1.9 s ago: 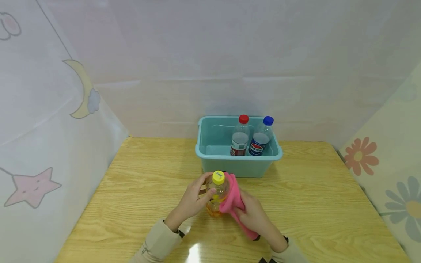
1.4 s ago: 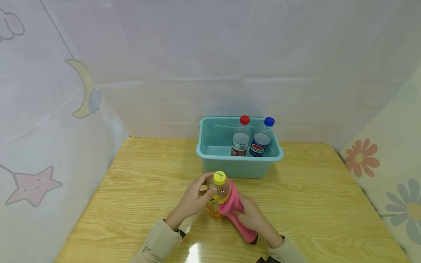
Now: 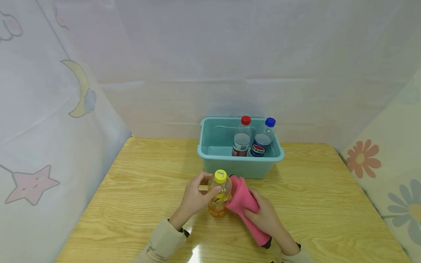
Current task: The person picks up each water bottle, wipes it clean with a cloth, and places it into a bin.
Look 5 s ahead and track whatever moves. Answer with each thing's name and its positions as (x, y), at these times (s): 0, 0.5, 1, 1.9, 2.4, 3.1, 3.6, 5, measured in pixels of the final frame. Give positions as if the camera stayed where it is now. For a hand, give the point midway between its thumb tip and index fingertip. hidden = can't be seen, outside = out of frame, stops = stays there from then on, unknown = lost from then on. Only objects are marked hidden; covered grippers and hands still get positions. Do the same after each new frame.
pink cloth: (247, 209) (249, 201) (242, 203) (239, 203) (237, 208) (237, 218) (239, 217) (248, 205)
right hand: (248, 200) (252, 194) (244, 193) (239, 195) (235, 199) (234, 207) (240, 204) (247, 195)

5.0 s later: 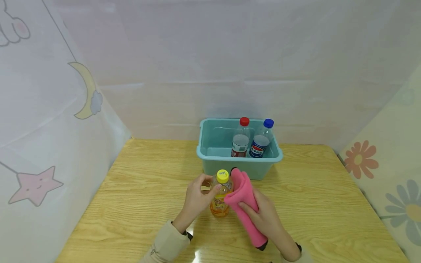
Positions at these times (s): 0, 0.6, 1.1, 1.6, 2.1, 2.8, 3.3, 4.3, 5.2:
pink cloth: (246, 205) (239, 207) (236, 210) (233, 213) (233, 217) (234, 215) (237, 213) (245, 200) (237, 201)
right hand: (245, 195) (239, 197) (237, 200) (235, 204) (235, 208) (234, 205) (238, 201) (246, 194) (238, 192)

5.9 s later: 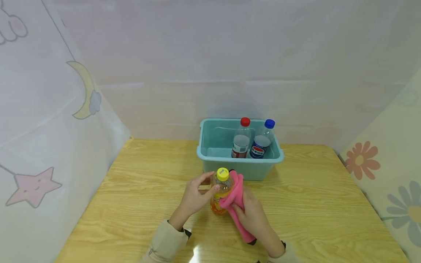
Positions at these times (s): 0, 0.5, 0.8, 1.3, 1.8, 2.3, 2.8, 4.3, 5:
pink cloth: (236, 204) (235, 207) (233, 211) (233, 217) (234, 218) (241, 214) (249, 210) (240, 207) (238, 205)
right hand: (238, 196) (236, 201) (236, 203) (235, 208) (235, 208) (242, 204) (252, 201) (241, 194) (240, 192)

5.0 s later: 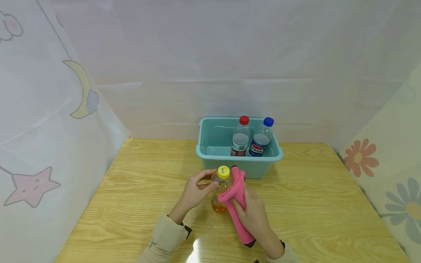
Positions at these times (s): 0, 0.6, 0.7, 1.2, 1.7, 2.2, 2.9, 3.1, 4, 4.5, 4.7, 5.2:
pink cloth: (237, 204) (236, 207) (235, 208) (233, 213) (233, 217) (236, 215) (244, 208) (244, 206) (236, 201) (236, 197) (235, 198) (234, 206)
right hand: (239, 190) (237, 196) (236, 197) (234, 201) (235, 201) (236, 201) (245, 197) (245, 195) (240, 188) (239, 187) (237, 189) (236, 196)

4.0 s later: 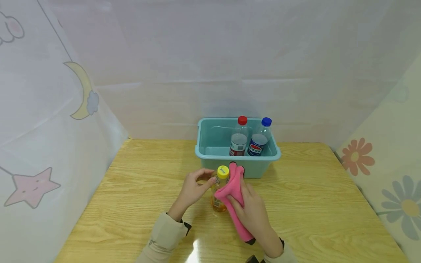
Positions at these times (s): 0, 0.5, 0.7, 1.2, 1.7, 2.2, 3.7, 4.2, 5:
pink cloth: (235, 199) (235, 196) (234, 197) (233, 205) (231, 214) (233, 217) (245, 210) (241, 206) (234, 197)
right hand: (238, 187) (237, 186) (236, 188) (234, 195) (232, 201) (235, 203) (246, 201) (241, 196) (235, 186)

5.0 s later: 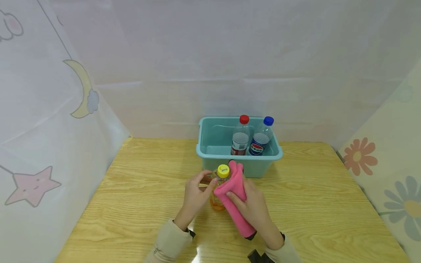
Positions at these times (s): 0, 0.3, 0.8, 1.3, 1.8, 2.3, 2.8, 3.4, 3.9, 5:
pink cloth: (236, 197) (237, 196) (235, 199) (233, 201) (232, 204) (233, 216) (246, 215) (272, 216) (274, 222) (269, 227)
right hand: (236, 186) (237, 186) (237, 190) (235, 195) (234, 196) (234, 205) (244, 205) (271, 203) (272, 209) (272, 195)

